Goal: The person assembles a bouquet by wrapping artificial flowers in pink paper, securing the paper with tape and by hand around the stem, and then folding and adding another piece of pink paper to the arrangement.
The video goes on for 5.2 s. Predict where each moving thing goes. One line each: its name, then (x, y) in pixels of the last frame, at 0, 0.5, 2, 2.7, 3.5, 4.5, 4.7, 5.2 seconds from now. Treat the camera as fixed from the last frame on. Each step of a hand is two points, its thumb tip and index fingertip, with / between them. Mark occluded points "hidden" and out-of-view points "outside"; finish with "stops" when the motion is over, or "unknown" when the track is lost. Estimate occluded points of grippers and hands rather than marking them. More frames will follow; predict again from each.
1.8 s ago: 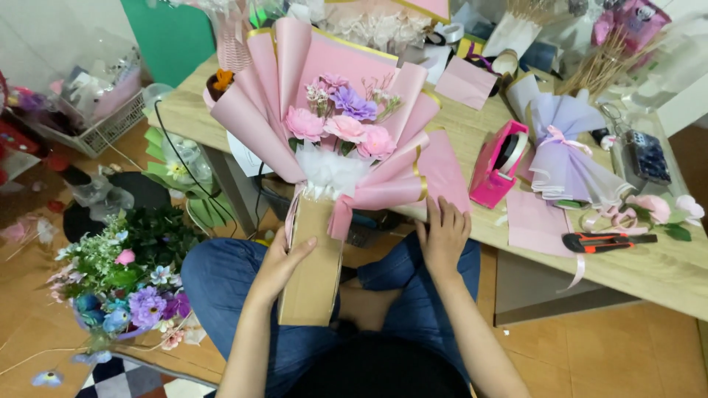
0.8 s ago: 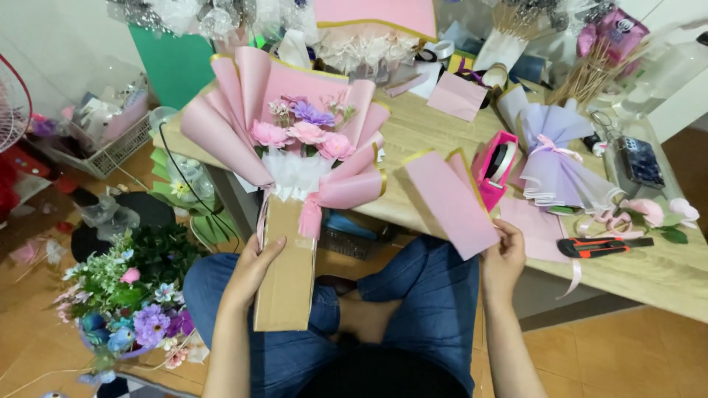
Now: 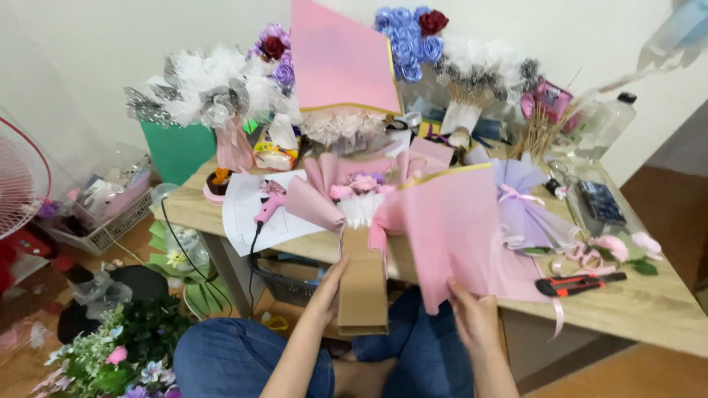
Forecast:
pink-wrapped flower bouquet with cardboard stem: (361, 205) (370, 201) (370, 201) (370, 201) (370, 201) (370, 201) (377, 209) (377, 228)
folded pink paper sheet with gold trim: (451, 234) (358, 262) (343, 281) (330, 258) (334, 218) (334, 214) (334, 223) (329, 257)
left hand: (346, 257)/(360, 258) (313, 273)/(325, 270) (343, 297)/(338, 286) (315, 238)/(315, 232) (334, 240)/(323, 240) (359, 241)/(337, 225) (362, 250)/(339, 231) (366, 270)/(350, 256)
right hand: (451, 280)/(462, 261) (393, 284)/(392, 265) (370, 312)/(368, 303) (370, 286)/(371, 278) (365, 229)/(365, 224) (367, 239)/(373, 232) (398, 275)/(402, 278) (391, 295)/(395, 289)

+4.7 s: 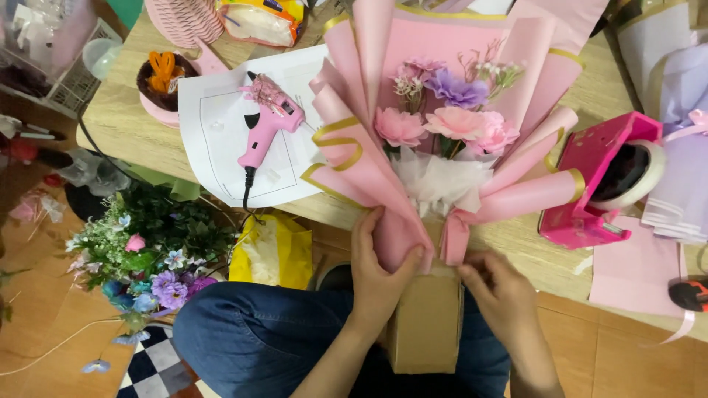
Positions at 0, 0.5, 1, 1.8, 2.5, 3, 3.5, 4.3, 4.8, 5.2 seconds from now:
pink-wrapped flower bouquet with cardboard stem: (442, 153) (438, 188) (439, 178) (434, 164) stops
folded pink paper sheet with gold trim: (371, 193) (360, 245) (364, 236) (366, 248) (338, 249) (342, 252) (363, 276) (380, 282) (376, 288) (365, 270)
left hand: (416, 250)/(380, 209) (419, 276)/(394, 246) (415, 274)/(383, 237) (393, 291)/(377, 256) (387, 279)/(375, 258) (386, 282)/(371, 258) (331, 267)/(327, 240) (332, 274)/(326, 242) (322, 291)/(282, 215) (317, 259)/(289, 225)
right hand: (462, 268)/(465, 267) (447, 291)/(450, 274) (453, 297)/(459, 271) (419, 278)/(412, 277) (412, 277)/(406, 270) (405, 275)/(401, 273) (417, 277)/(410, 273) (437, 272)/(434, 275) (433, 276)/(434, 277) (425, 272)/(419, 269)

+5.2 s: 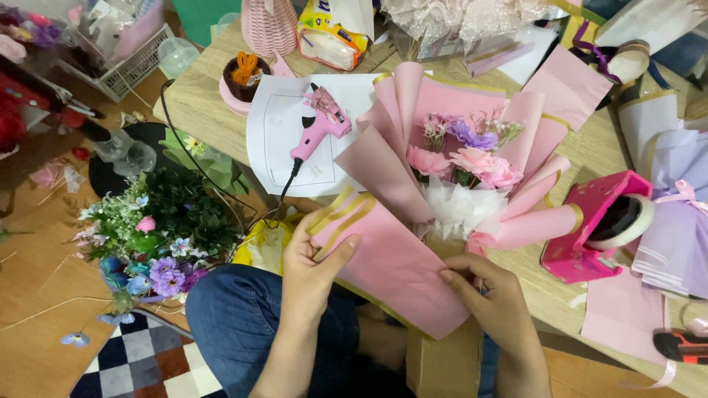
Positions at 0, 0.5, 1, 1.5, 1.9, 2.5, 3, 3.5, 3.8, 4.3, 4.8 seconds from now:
folded pink paper sheet with gold trim: (393, 261) (404, 235) (408, 234) (405, 229) (404, 225) (397, 222) (396, 222) (395, 220) (399, 218) (401, 217) (397, 211)
left hand: (357, 240)/(336, 209) (372, 195)/(354, 172) (394, 261)/(393, 260) (393, 253)/(391, 246) (396, 249)/(397, 249) (402, 250)/(398, 244) (400, 249)/(395, 242) (400, 247)/(397, 238) (397, 245)/(394, 237) (398, 244)/(394, 236) (394, 240)/(388, 231)
right hand: (444, 274)/(438, 271) (448, 253)/(450, 252) (449, 254)/(450, 252) (452, 243)/(459, 254) (443, 237)/(458, 243) (442, 241)/(452, 241) (441, 237)/(453, 240) (442, 239)/(451, 241) (443, 241)/(457, 248) (442, 239)/(446, 248) (443, 244)/(444, 240)

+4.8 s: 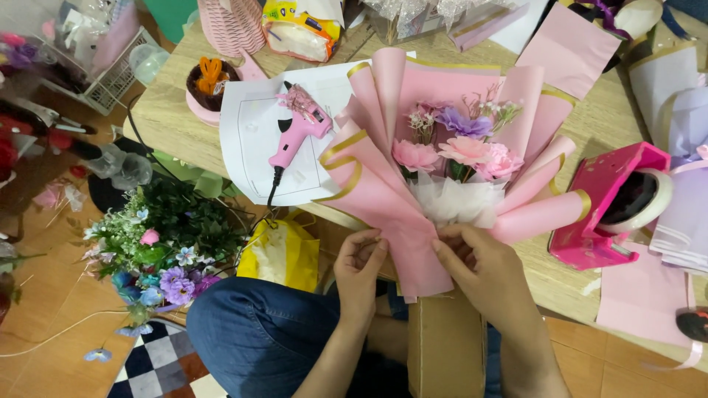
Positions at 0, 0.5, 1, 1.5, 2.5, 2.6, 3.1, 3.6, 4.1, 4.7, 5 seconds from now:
folded pink paper sheet with gold trim: (385, 210) (382, 211) (384, 209) (375, 224) (386, 217) (387, 216) (362, 241) (363, 248) (357, 262) (310, 245) (330, 247)
left hand: (385, 240)/(378, 230) (386, 241)/(378, 231) (387, 244)/(381, 233) (384, 249)/(380, 239) (385, 248)/(380, 241) (386, 248)/(380, 241) (392, 279)/(387, 255) (404, 293)/(393, 271) (410, 296)/(398, 277) (367, 272)/(356, 260) (387, 279)/(376, 270)
right hand: (434, 244)/(436, 238) (433, 249)/(434, 242) (436, 244)/(439, 250) (432, 256)/(439, 260) (436, 237)/(444, 255) (438, 238)/(444, 252) (418, 272)/(417, 283) (430, 287)/(429, 287) (424, 281)/(420, 279) (493, 266)/(476, 247) (471, 259)/(465, 236)

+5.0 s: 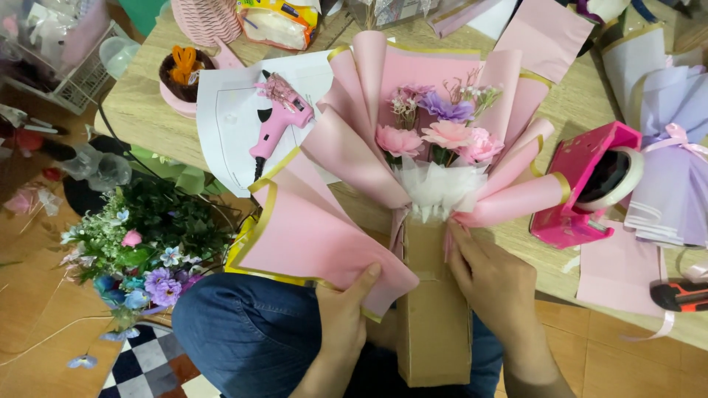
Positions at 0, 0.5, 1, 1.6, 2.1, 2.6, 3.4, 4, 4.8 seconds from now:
folded pink paper sheet with gold trim: (319, 238) (337, 238) (343, 243) (345, 235) (347, 234) (346, 233) (343, 259) (363, 240) (360, 263)
left hand: (376, 267)/(365, 258) (396, 274)/(386, 263) (407, 283)/(397, 266) (404, 280)/(393, 264) (405, 280)/(396, 264) (407, 278)/(396, 263) (413, 280)/(411, 266) (407, 280)/(399, 274) (409, 287)/(392, 263)
right hand: (458, 243)/(452, 221) (418, 273)/(421, 233) (421, 277)/(419, 274) (424, 275)/(427, 258) (419, 269)/(418, 269) (419, 274)/(418, 273) (424, 282)/(424, 278) (431, 277)/(429, 270) (420, 276)/(423, 273)

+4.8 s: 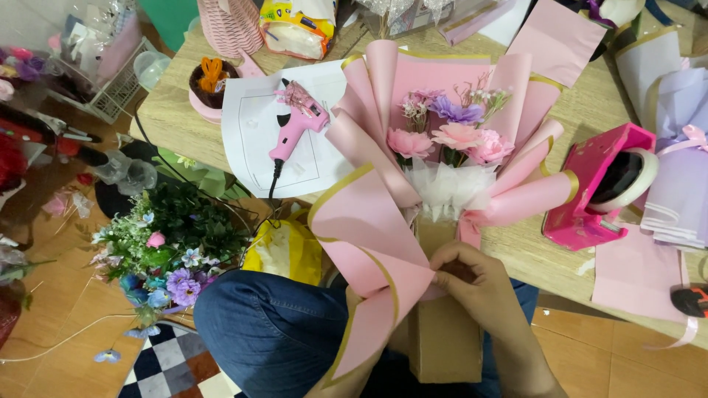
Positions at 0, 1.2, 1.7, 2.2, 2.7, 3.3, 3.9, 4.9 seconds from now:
folded pink paper sheet with gold trim: (371, 260) (377, 227) (377, 231) (374, 230) (372, 230) (370, 244) (377, 251) (386, 254)
left hand: (418, 284)/(402, 261) (394, 292)/(316, 241) (395, 279)/(361, 234) (371, 281)/(301, 236) (398, 267)/(386, 270) (356, 255)/(349, 230) (342, 240)/(341, 218) (351, 216)/(340, 189)
right hand: (429, 274)/(432, 271) (423, 256)/(423, 255) (428, 255)/(425, 251) (427, 250)/(424, 245) (426, 266)/(417, 259) (427, 265)/(426, 266) (438, 264)/(432, 264) (437, 260)/(438, 257)

